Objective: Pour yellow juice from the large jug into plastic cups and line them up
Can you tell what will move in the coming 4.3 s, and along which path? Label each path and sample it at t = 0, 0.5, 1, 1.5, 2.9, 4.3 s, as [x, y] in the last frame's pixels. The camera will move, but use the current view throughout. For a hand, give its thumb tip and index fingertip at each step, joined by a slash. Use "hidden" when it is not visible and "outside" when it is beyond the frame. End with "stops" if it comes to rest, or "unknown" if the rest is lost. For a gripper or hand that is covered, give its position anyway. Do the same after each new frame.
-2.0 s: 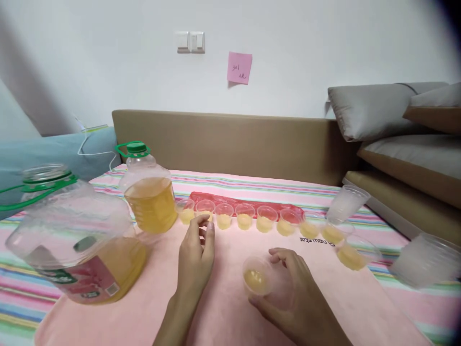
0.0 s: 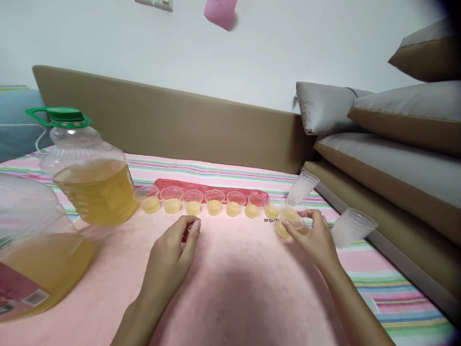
stack of empty plastic cups: [354, 227] [354, 227] [354, 227] [354, 227] [352, 226] [226, 251]
left hand: [200, 224]/[200, 228] [201, 226]/[201, 229] [201, 226]/[201, 229] [218, 242]/[209, 260] outside [216, 261]/[198, 231]
right hand: [288, 221]/[302, 217] [283, 222]/[297, 217] [281, 222]/[295, 211] [360, 220]/[369, 216] [337, 226]/[373, 230] [232, 266]/[243, 236]

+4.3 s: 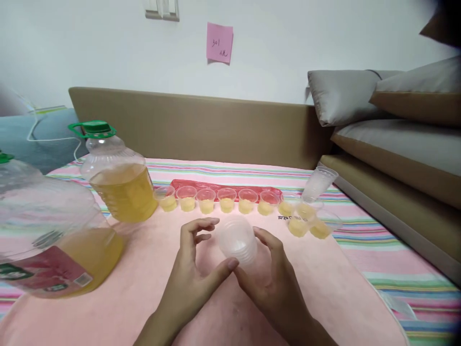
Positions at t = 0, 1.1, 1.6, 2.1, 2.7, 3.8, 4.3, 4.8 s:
stack of empty plastic cups: [238, 244] [242, 250] [285, 220] [419, 207] [375, 226] [376, 232] stops
clear plastic cup: hidden [212, 234] [210, 244] [231, 259] [236, 261] [234, 266] [239, 271] [245, 268]
left hand: [230, 253]/[211, 225] [212, 239]/[187, 219] [213, 245]/[195, 219] [232, 268]/[219, 234] [233, 270]/[221, 234] [197, 230]/[201, 249] [86, 230]/[63, 221] unknown
right hand: [245, 259]/[255, 230] [249, 264]/[251, 236] [277, 238]/[309, 213] [382, 212]/outside [357, 228]/[404, 228] [359, 224]/[375, 215] [234, 277]/[241, 243] [239, 267]/[246, 236]

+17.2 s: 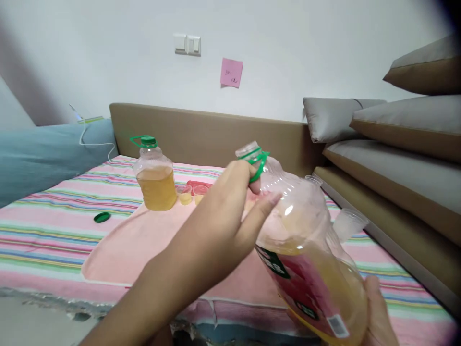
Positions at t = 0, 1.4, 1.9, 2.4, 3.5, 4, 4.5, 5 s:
large open juice jug with pink label: [303, 250] [125, 209] [118, 209] stops
clear plastic cup: hidden [235, 243] [235, 243] [240, 234] [269, 214] stops
left hand: [273, 192]/[263, 198] [119, 178]/[97, 183] [172, 195]/[169, 206] [221, 214]/[220, 215] [230, 220]/[227, 218] [236, 225]/[234, 225] [236, 227]/[235, 227] [239, 229]/[233, 240]

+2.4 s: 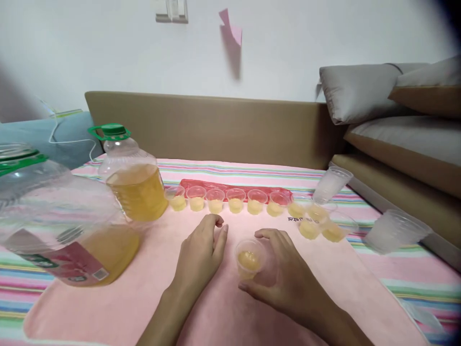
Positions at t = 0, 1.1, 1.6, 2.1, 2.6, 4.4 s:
clear plastic cup: [251, 259] [288, 223] stops
left hand: [222, 229]/[220, 228] [234, 236]/[230, 232] [243, 244]/[241, 241] [244, 247]/[242, 244] [248, 250]/[239, 265] unknown
right hand: [249, 274]/[257, 243] [289, 219]/[302, 205] [285, 221]/[300, 210] [283, 221]/[294, 206] [345, 222]/[339, 239] [384, 230]/[432, 229]

